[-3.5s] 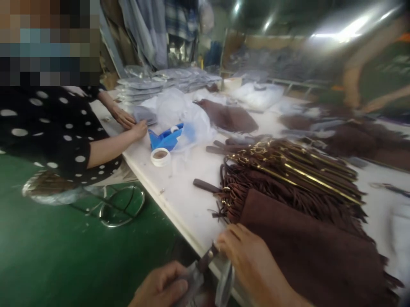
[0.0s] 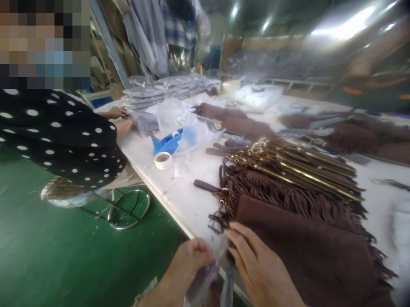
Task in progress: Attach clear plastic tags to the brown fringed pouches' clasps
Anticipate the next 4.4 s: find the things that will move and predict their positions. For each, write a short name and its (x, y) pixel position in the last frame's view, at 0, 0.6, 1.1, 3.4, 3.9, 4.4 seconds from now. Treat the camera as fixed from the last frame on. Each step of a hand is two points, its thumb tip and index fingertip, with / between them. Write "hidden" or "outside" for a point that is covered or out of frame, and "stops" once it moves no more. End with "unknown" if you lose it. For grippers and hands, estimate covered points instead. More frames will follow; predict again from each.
clear plastic sleeve: (206, 273) (214, 267) (214, 256) hidden hidden (209, 293)
left hand: (214, 257)/(210, 257) (213, 260)/(214, 266) (216, 265)/(212, 268) unknown
right hand: (238, 251)/(225, 237) (226, 255)/(221, 265) (229, 258)/(221, 261) unknown

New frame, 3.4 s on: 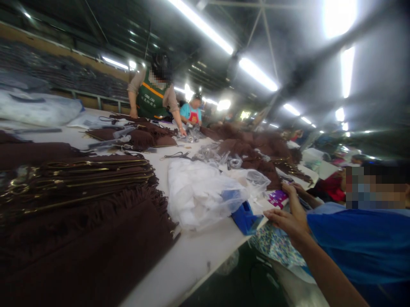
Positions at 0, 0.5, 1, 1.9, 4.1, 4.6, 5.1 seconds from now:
right hand: (263, 212)/(267, 218) (254, 227)/(263, 244) unknown

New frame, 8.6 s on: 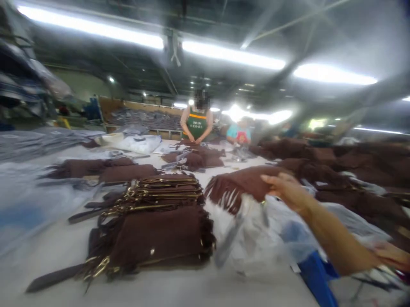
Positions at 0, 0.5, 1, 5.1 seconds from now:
stack of brown fringed pouches: (157, 239) (159, 234) (151, 234) (154, 267)
white bag of plastic sleeves: (275, 239) (275, 239) (275, 239) (265, 214)
right hand: (256, 180)/(257, 186) (193, 204)/(190, 204) (150, 245)/(152, 248) (286, 233)/(281, 232)

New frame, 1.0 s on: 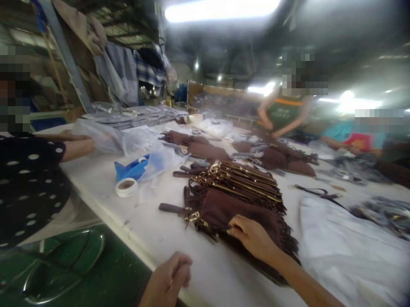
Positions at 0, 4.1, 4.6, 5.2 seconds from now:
stack of brown fringed pouches: (238, 222) (233, 251) stops
white bag of plastic sleeves: (352, 252) outside (365, 260) (374, 260)
right hand: (232, 229)/(233, 233) outside outside outside

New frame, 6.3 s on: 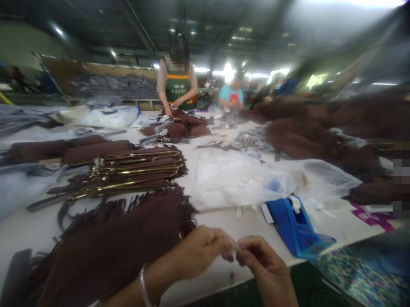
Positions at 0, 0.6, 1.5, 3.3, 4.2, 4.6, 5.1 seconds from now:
clear plastic sleeve: (234, 252) (178, 268) outside outside outside outside outside
left hand: (232, 242)/(238, 252) (180, 278)/(172, 279) outside outside outside outside outside
right hand: (239, 251)/(241, 250) (177, 275)/(182, 264) outside outside outside outside outside

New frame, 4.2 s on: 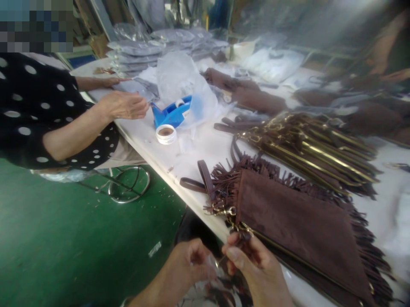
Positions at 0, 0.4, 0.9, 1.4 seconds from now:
clear plastic sleeve: (208, 275) (210, 276) (220, 277) (216, 267)
left hand: (218, 274)/(211, 265) (218, 276)/(208, 272) (230, 268)/(220, 268) (223, 250)/(214, 258)
right hand: (230, 245)/(230, 243) (225, 243)/(229, 243) (226, 246)/(230, 249) (253, 252)/(246, 238)

